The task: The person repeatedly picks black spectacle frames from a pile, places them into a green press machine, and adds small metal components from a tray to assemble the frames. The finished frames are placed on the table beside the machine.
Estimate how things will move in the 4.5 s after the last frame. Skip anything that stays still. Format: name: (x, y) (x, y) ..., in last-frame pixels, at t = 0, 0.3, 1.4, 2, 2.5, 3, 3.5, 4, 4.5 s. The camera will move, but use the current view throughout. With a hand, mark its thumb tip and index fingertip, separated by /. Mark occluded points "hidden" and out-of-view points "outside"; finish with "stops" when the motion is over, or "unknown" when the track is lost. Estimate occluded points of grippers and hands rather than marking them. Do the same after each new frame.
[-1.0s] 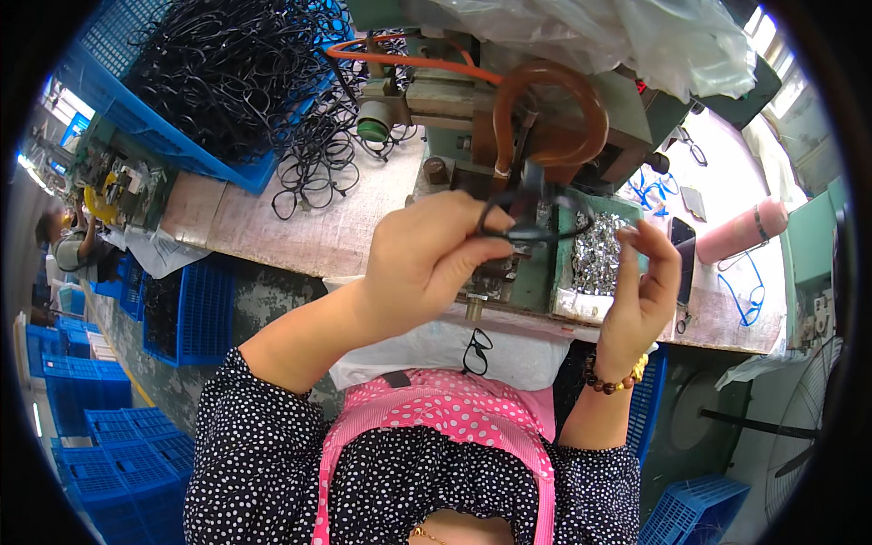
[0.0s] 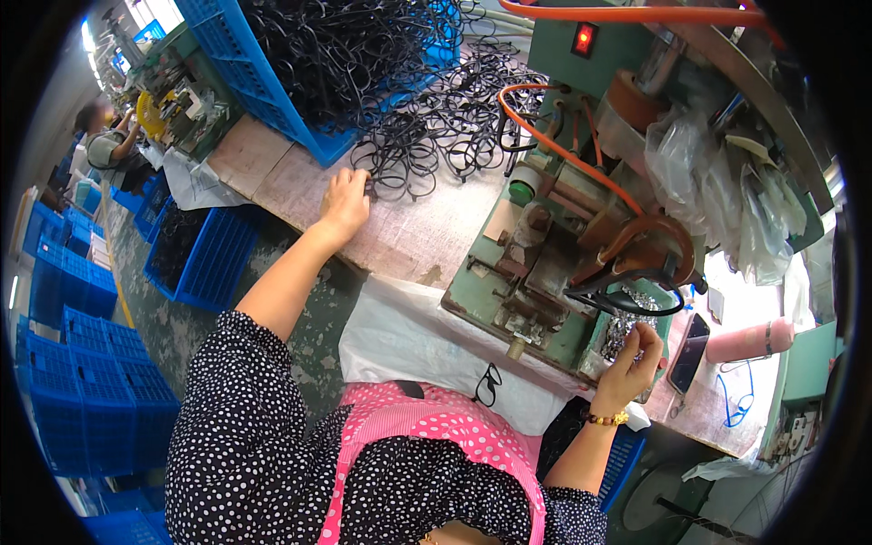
black spectacle frame: (386, 181) (400, 179) (506, 141) (602, 272) (592, 273) (494, 406) stops
black spectacle frame: hidden hidden hidden hidden hidden hidden (408, 154) (391, 173) (429, 175)
left hand: (369, 195)/(366, 177) (403, 199)/(387, 193) (511, 177)/(526, 160) (578, 293)/(585, 278) (568, 302)/(582, 280) (512, 234)/(522, 213) (411, 149)/(399, 138) (390, 154)/(397, 142) (427, 191)/(443, 189)
right hand: (635, 333)/(637, 329) (631, 334)/(633, 327) (577, 289)/(610, 261) (634, 314)/(653, 290) (634, 344)/(644, 329) (626, 329)/(629, 328) (633, 334)/(636, 328) (630, 339)/(631, 330) (629, 325)/(637, 315)

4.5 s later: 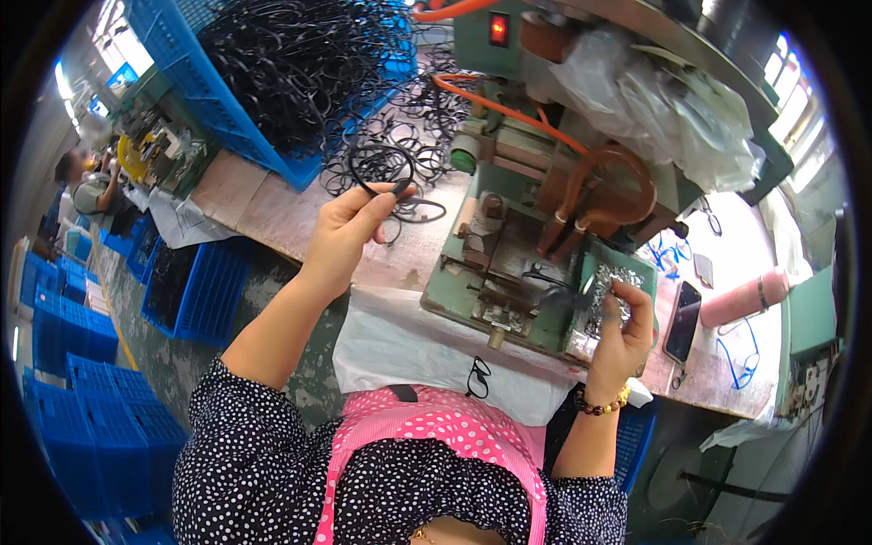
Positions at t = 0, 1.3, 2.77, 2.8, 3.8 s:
black spectacle frame: (392, 184) (550, 241) (597, 268) stops
black spectacle frame: hidden hidden (388, 206) (388, 206) (442, 203)
left hand: (388, 198)/(403, 195) (526, 267)/(529, 256) (367, 218)/(369, 205) (367, 216)/(369, 204) (437, 253)/(464, 231)
right hand: (609, 300)/(614, 289) (584, 276)/(599, 242) (613, 309)/(617, 310) (615, 310)/(619, 311) (611, 294)/(615, 283)

